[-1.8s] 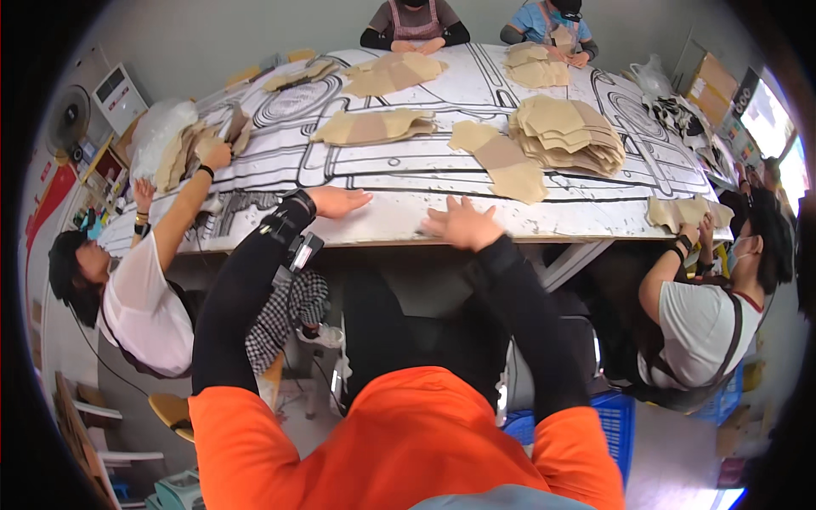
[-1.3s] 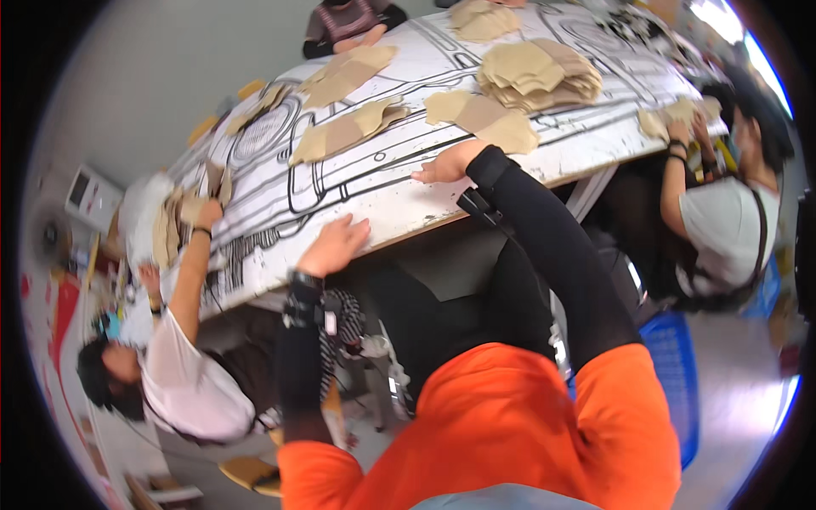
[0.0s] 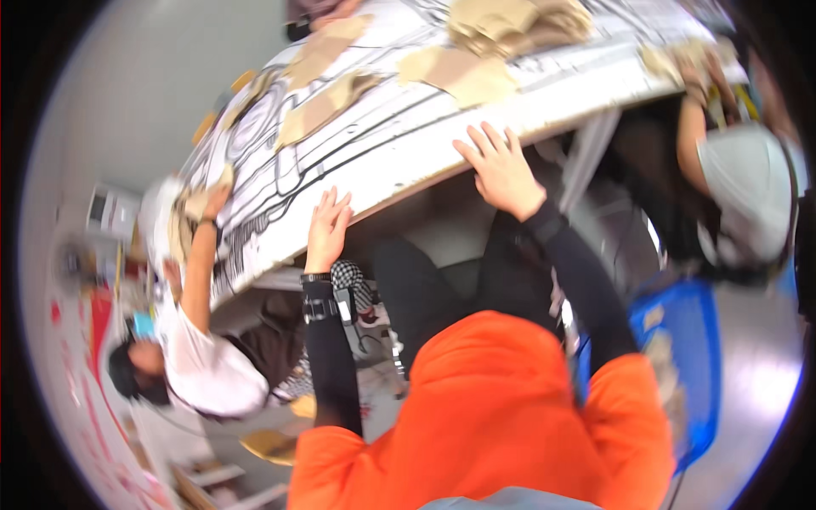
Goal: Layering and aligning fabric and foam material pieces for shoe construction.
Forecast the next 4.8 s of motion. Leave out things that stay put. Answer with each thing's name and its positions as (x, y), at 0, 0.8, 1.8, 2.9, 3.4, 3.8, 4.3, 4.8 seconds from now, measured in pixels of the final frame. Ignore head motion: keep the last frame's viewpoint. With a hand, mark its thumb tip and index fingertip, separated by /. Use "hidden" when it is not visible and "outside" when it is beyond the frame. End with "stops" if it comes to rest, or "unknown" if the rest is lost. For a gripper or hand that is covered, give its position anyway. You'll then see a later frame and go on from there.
white foam piece with black strip: hidden hidden hidden hidden hidden (577, 24) (576, 12) outside
left hand: (349, 210)/(350, 194) (338, 174)/(337, 172) (358, 166)/(350, 174) (339, 194)/(336, 189) (326, 190)/(323, 190) (311, 207)/(310, 206) (326, 196)/(325, 196) (320, 206)/(320, 205)
right hand: (482, 173)/(461, 142) (485, 138)/(459, 124) (457, 148)/(428, 132) (445, 143)/(450, 140) (537, 85)/(529, 78) (584, 35)/(582, 40) (590, 32)/(590, 38) outside

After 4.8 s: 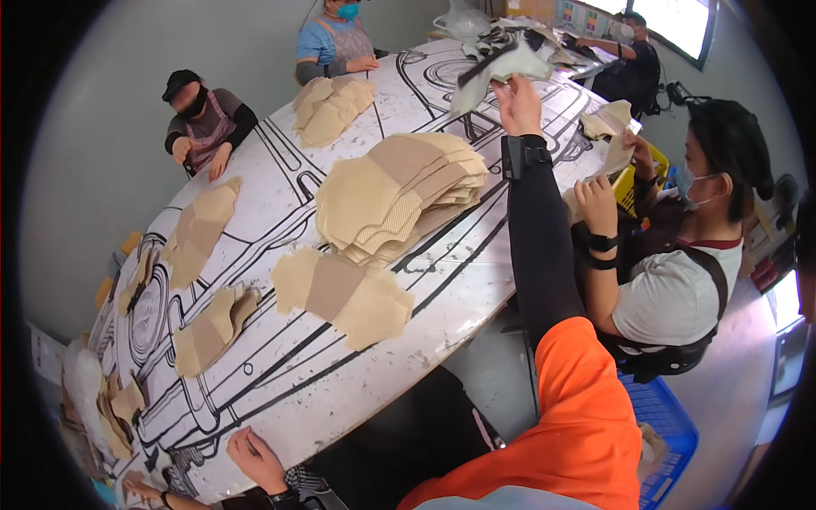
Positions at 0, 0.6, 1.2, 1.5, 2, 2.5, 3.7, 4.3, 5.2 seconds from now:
white foam piece with black strip: (497, 69) (259, 373) (277, 403) (272, 406) (227, 442) stops
beige mesh fabric piece with brown center panel: (335, 288) (335, 288) (335, 288) (335, 288) (333, 286) (321, 415) (239, 438) (377, 457) (265, 411)
left hand: (248, 442)/(247, 438) (224, 420)/(235, 400) (243, 428)/(241, 416) (241, 423)/(227, 412) (240, 423)/(228, 416) (334, 457)/(328, 418) (259, 450)/(246, 442) (404, 500)/(359, 463) (279, 421)/(260, 424)
right hand: (499, 78)/(498, 72) (325, 315)/(319, 320) (382, 280)/(408, 265) (387, 250)/(393, 232) (362, 269)/(379, 244) (329, 415)/(330, 388) (285, 413)/(282, 398) (393, 455)/(391, 447) (300, 395)/(303, 383)

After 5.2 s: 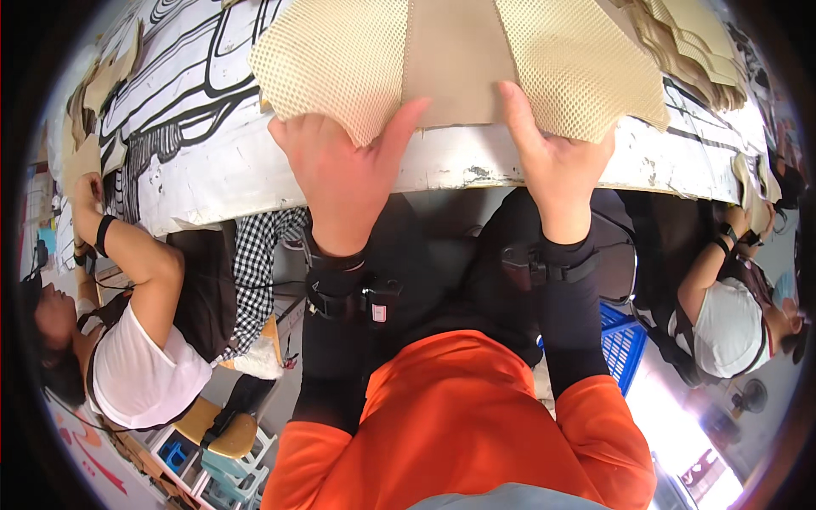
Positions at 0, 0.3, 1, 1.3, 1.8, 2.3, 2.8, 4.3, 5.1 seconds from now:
beige mesh fabric piece with brown center panel: (455, 61) (436, 66) (443, 73) (443, 73) (442, 76) (441, 77) (443, 77) (445, 80) (443, 72)
left hand: (404, 106)/(362, 94) (398, 96)/(350, 110) (410, 101)/(354, 137) (414, 103)/(362, 135) (414, 103)/(362, 134) (414, 105)/(367, 130) (412, 104)/(369, 127) (411, 107)/(375, 124) (409, 109)/(363, 109)
right hand: (506, 87)/(534, 75) (499, 103)/(525, 71) (491, 92)/(523, 75) (486, 91)/(520, 69) (494, 94)/(530, 60) (495, 93)/(530, 58) (485, 97)/(523, 66) (494, 97)/(533, 58) (495, 97)/(526, 63)

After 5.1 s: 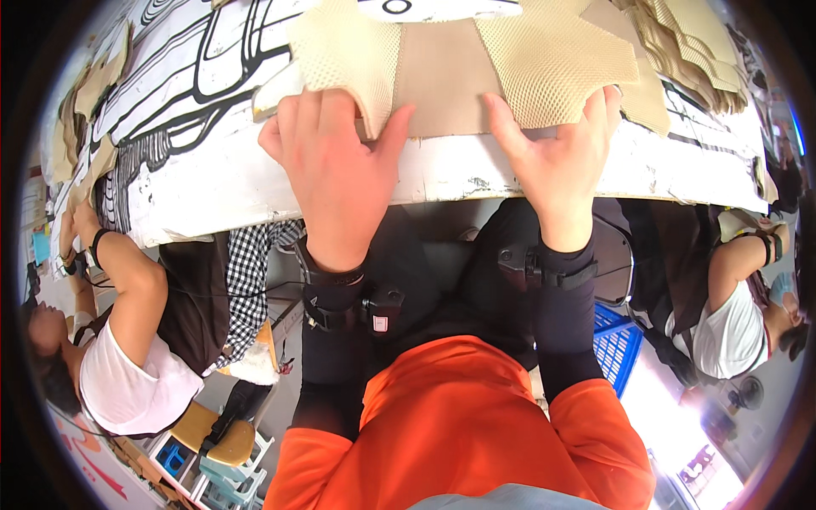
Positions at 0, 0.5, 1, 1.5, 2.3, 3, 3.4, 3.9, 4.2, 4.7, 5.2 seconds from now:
left hand: (407, 115)/(359, 115) (456, 91)/(439, 27) (481, 96)/(458, 47) (492, 126)/(473, 69) (490, 140)/(528, 93) (332, 141)/(309, 147) (313, 150)/(291, 118) (336, 126)/(360, 90) (349, 125)/(382, 87) (398, 93)/(433, 67) (372, 120)/(414, 87)
right hand: (497, 102)/(531, 68) (507, 98)/(542, 69) (513, 94)/(541, 71) (532, 92)/(560, 81) (568, 124)/(582, 136) (475, 127)/(458, 97) (452, 135)/(443, 106) (439, 140)/(439, 108) (423, 146)/(435, 108) (408, 139)/(439, 104) (449, 127)/(463, 106)

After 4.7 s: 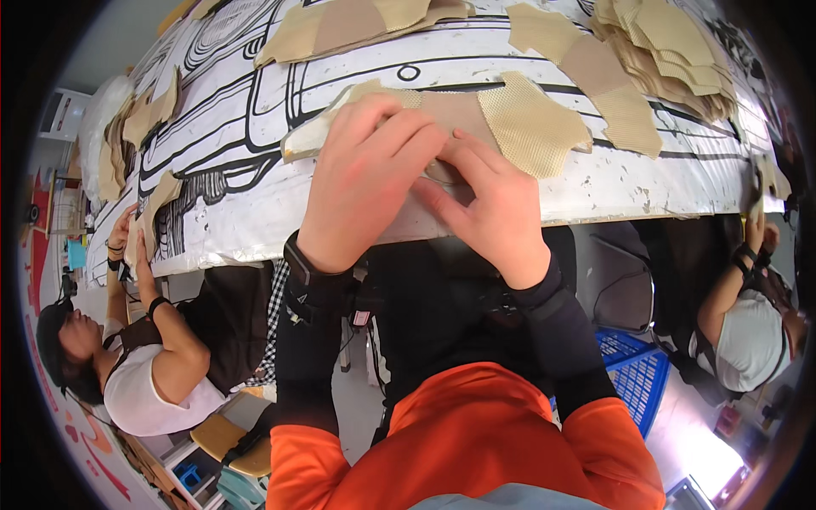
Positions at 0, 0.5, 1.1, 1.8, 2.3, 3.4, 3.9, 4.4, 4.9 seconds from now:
beige mesh fabric piece with brown center panel: (453, 125) (457, 128) (440, 142) (441, 143) (432, 195) stops
left hand: (409, 153)/(431, 131) (390, 175)/(417, 149) (362, 210)/(378, 190) (360, 220)/(365, 203) (444, 196)/(429, 139) (446, 174)/(448, 124) (468, 207)/(446, 150) (437, 195)/(407, 139) (328, 181)/(290, 184)
right hand: (421, 188)/(443, 158) (453, 176)/(462, 158) (453, 192)/(451, 189) (438, 201)/(427, 186) (457, 176)/(450, 139) (602, 229)/(602, 209) (430, 231)/(415, 182) (426, 183)/(422, 152) (417, 196)/(408, 161)

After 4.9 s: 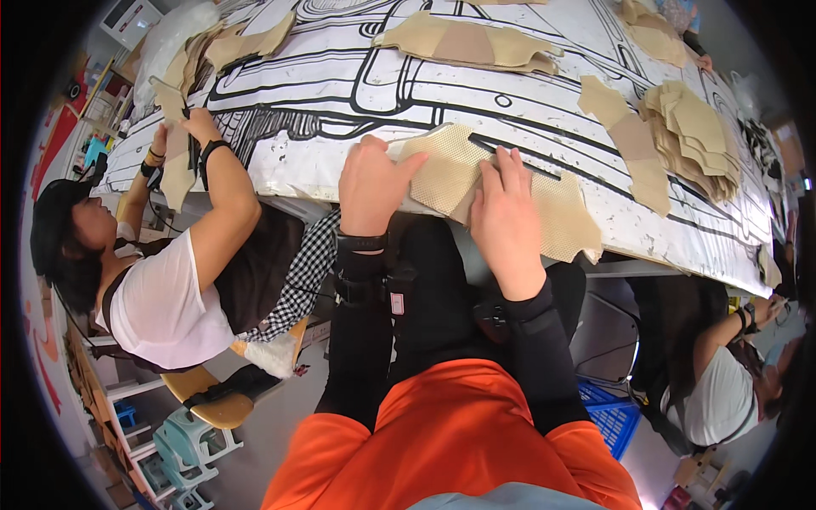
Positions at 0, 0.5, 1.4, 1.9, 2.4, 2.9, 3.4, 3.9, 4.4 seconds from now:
white foam piece with black strip: (513, 153) (513, 153) (513, 153) (513, 153) (513, 153) (513, 153) (513, 153) (513, 153) (530, 220)
beige mesh fabric piece with brown center panel: (500, 194) (500, 194) (500, 194) (500, 194) (500, 194) (500, 194) (500, 194) (500, 194) (505, 237)
left hand: (419, 157)/(381, 149) (423, 152)/(411, 140) (475, 193)/(478, 155) (506, 210)/(523, 164) (524, 229)/(558, 201) (527, 245)/(545, 192) (499, 222)/(518, 164) (502, 238)/(507, 243) (488, 238)/(504, 251)
right hand: (490, 192)/(492, 163) (464, 188)/(463, 152) (476, 222)/(495, 175) (492, 260)/(512, 206) (602, 240)/(589, 245) (520, 242)/(533, 194) (535, 193)/(559, 158) (545, 236)/(525, 249) (524, 247)/(517, 247)

